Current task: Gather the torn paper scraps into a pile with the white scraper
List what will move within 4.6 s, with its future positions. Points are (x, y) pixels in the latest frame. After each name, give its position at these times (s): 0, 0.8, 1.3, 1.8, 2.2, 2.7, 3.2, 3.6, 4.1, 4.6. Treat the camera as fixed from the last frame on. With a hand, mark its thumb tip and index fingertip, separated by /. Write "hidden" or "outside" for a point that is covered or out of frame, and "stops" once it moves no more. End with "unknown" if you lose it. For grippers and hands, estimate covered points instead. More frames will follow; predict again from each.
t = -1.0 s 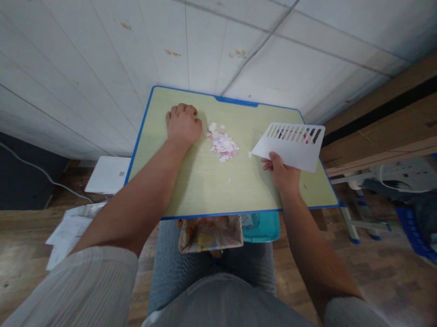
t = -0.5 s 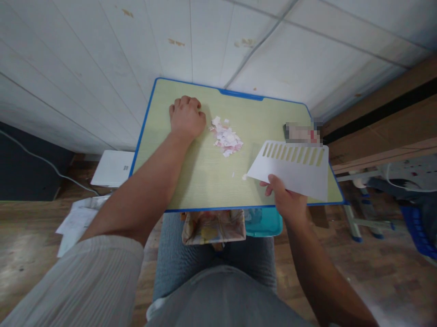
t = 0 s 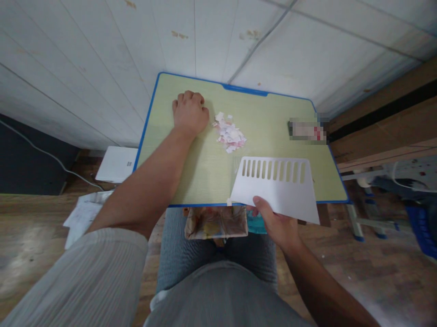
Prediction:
white slotted plastic scraper: (274, 186) (284, 173) (266, 138) (272, 139) (261, 127) (271, 131) (259, 135) (260, 152) (261, 166) (268, 163)
right hand: (253, 195)/(255, 213) (260, 182)/(262, 202) (245, 152)/(246, 165) (250, 148)/(249, 162) (240, 141)/(240, 159) (246, 143)/(244, 155) (240, 150)/(243, 168) (242, 168)/(252, 187) (242, 183)/(254, 203) (251, 176)/(255, 189)

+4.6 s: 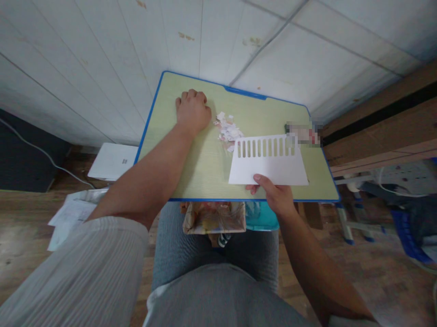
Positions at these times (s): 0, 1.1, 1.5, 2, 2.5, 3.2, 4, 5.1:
white slotted plastic scraper: (267, 161) (274, 138) (272, 135) (283, 138) (285, 144) (276, 174) (301, 153) (333, 159)
left hand: (210, 105)/(206, 101) (202, 107)/(206, 101) stops
right hand: (250, 173)/(253, 186) (254, 147)/(250, 158) (252, 145)/(249, 152) (262, 145)/(259, 149) (264, 152)/(263, 157) (259, 183)/(261, 197) (278, 157)/(279, 160) (305, 155)/(302, 157)

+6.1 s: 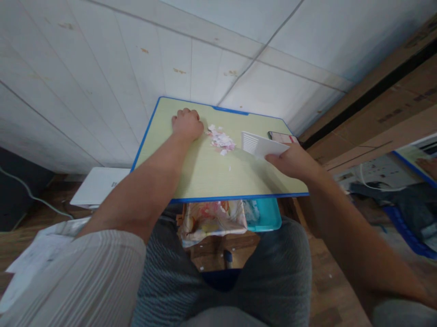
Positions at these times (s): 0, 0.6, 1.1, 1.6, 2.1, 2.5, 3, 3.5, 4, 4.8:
white slotted plastic scraper: (264, 146) (256, 154) (281, 173) (288, 187) (279, 200) (276, 159) (221, 119) (224, 126) (252, 125) (268, 135)
pile of torn paper scraps: (221, 140) (221, 140) (221, 140) (221, 140) (221, 140) (221, 140) (223, 145) (226, 150) (229, 142) (229, 142)
left hand: (198, 123)/(198, 117) (196, 123)/(198, 120) (197, 123)/(198, 118) (197, 125)/(198, 120) (196, 123)/(198, 120) (192, 119)/(198, 118) (178, 111)/(182, 102) (179, 115)/(184, 109) (184, 118)/(187, 112) (209, 119)/(218, 113)
right hand: (268, 156)/(266, 156) (255, 170)/(256, 173) (262, 180)/(265, 177) (263, 189)/(263, 186) (252, 204)/(254, 195) (258, 167)/(259, 166) (214, 132)/(212, 128) (218, 141)/(218, 142) (234, 139)/(235, 144) (248, 150)/(249, 163)

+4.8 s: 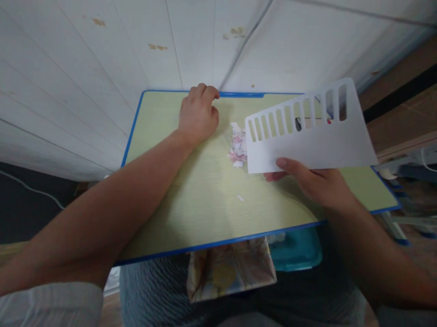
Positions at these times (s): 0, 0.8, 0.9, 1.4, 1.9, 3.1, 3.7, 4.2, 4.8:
white slotted plastic scraper: (306, 134) (322, 152) (316, 153) (305, 156) (309, 155) (309, 166) (330, 179) (322, 189) (314, 187)
left hand: (211, 111)/(222, 101) (211, 120)/(214, 108) (213, 120)/(215, 108) (218, 120)/(219, 115) (215, 119)/(217, 117) (211, 118)/(218, 114) (210, 117)/(216, 112) (210, 117)/(219, 112) (213, 117)/(221, 111)
right hand: (272, 160)/(273, 176) (286, 172)/(287, 194) (283, 171)/(286, 191) (276, 180)/(285, 194) (281, 175)/(287, 188) (278, 186)/(282, 200) (291, 195)/(295, 194) (284, 211)/(290, 205) (279, 209)/(283, 205)

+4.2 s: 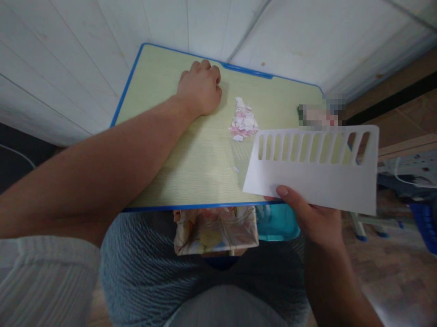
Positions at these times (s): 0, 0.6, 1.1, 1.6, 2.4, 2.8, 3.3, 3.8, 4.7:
white slotted plastic scraper: (312, 168) (305, 165) (296, 170) (335, 165) (309, 174) (309, 166) (295, 170) (322, 120) (304, 131)
left hand: (213, 89)/(223, 86) (216, 89)/(225, 85) (218, 89)/(227, 86) (218, 90)/(227, 86) (215, 90)/(223, 85) (230, 94)/(232, 83) (237, 96)/(228, 92) (221, 92)/(222, 84) (225, 93)/(226, 81)
right hand: (273, 186)/(279, 183) (270, 184)/(273, 181) (263, 193)/(270, 186) (292, 176)/(291, 179) (274, 194)/(281, 188) (272, 187)/(277, 182) (263, 193)/(268, 194) (283, 136)/(281, 148) (273, 144)/(273, 163)

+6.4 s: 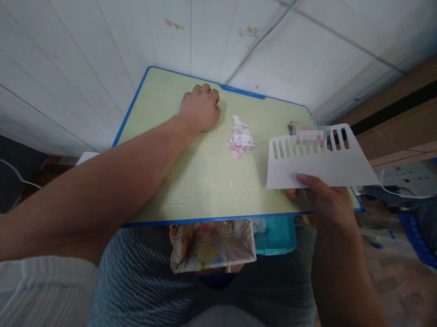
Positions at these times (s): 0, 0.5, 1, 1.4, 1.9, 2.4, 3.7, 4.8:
white slotted plastic scraper: (318, 161) (291, 128) (296, 142) (302, 149) (306, 146) (298, 148) (313, 150) (310, 180)
small pink paper scrap: hidden (241, 158) (243, 172) (245, 167) (248, 164) (244, 169) (239, 171) (246, 202)
left hand: (217, 106)/(220, 103) (216, 106)/(219, 104) (214, 106)/(218, 104) (216, 106)/(220, 103) (214, 107)/(219, 104) (228, 104)/(224, 102) (227, 108)/(223, 102) (214, 107)/(219, 103)
right hand: (294, 172)/(299, 186) (261, 142)/(270, 157) (269, 159)/(277, 172) (274, 163)/(277, 181) (278, 156)/(281, 161) (272, 161)/(276, 171) (280, 158)/(277, 172) (277, 192)/(278, 200)

